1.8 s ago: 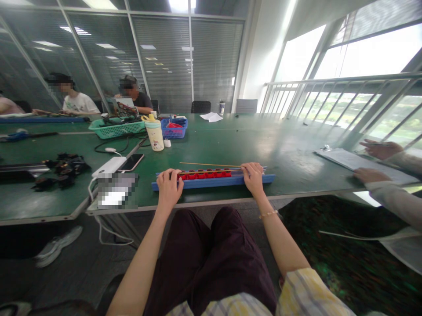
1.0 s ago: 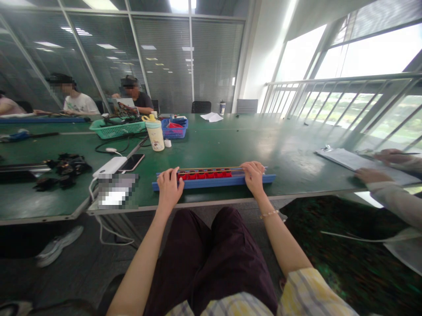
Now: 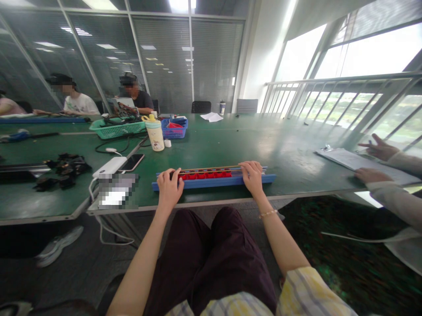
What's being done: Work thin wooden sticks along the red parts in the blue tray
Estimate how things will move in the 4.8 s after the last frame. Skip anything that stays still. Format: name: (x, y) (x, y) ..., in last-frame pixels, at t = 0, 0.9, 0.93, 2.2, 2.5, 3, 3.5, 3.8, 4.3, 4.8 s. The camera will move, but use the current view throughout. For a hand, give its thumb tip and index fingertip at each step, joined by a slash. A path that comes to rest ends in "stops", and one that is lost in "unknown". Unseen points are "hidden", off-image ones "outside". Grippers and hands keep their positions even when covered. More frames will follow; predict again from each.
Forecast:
right hand: (244, 168)/(238, 166) (243, 168)/(242, 170) (243, 168)/(242, 169) (244, 166)/(244, 168) (245, 166)/(244, 168) (245, 166)/(244, 168) (245, 166)/(243, 168) (244, 166)/(242, 167) (258, 164)/(256, 164) (256, 164)/(254, 165)

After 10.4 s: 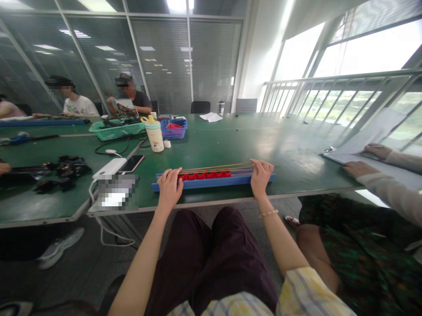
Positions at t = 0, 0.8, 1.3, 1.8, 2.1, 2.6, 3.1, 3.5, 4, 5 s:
right hand: (255, 164)/(250, 160) (259, 164)/(254, 164) (255, 164)/(249, 164) (249, 156)/(247, 158) (248, 160)/(246, 160) (248, 165)/(243, 167) (252, 164)/(245, 164) (251, 157)/(247, 157) (244, 164)/(245, 166) (245, 161)/(250, 166)

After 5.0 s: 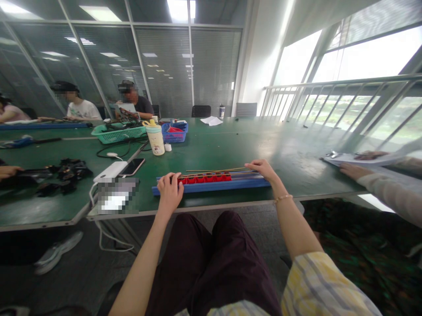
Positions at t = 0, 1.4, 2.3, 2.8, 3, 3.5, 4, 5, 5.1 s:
right hand: (245, 165)/(251, 171) (256, 156)/(258, 165) (247, 165)/(251, 168) (247, 167)/(250, 167) (245, 165)/(249, 168) (245, 166)/(247, 171) stops

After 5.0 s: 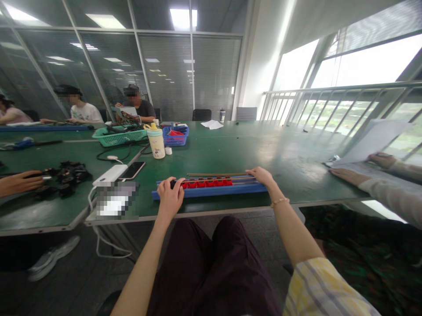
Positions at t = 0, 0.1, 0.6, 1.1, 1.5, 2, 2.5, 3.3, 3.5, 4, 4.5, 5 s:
right hand: (246, 171)/(249, 177) (246, 171)/(249, 177) (247, 171)/(249, 177) (256, 161)/(252, 168) (246, 174)/(249, 178) (247, 176)/(250, 180) (251, 167)/(256, 175) (252, 165)/(255, 174) (246, 169)/(251, 175) (245, 175)/(249, 176) stops

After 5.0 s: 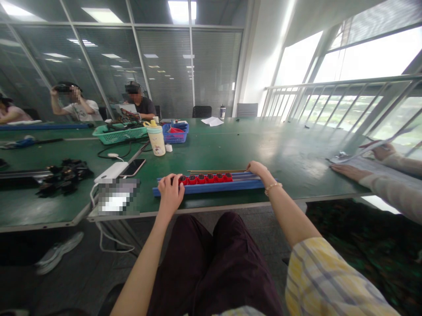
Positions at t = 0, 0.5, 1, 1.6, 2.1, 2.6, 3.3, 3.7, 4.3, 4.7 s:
thin wooden sticks: (219, 170) (219, 171) (218, 171) (218, 170) (219, 168) (219, 168) (221, 165) (230, 152) (220, 164) (218, 165)
right hand: (244, 173)/(247, 172) (245, 173)/(248, 171) (248, 173)/(246, 173) (247, 173)/(243, 174) (245, 173)/(243, 174) (244, 173)/(243, 174) (243, 166)/(242, 169) (254, 157)/(252, 158) (255, 170)/(251, 175) (251, 171)/(249, 175)

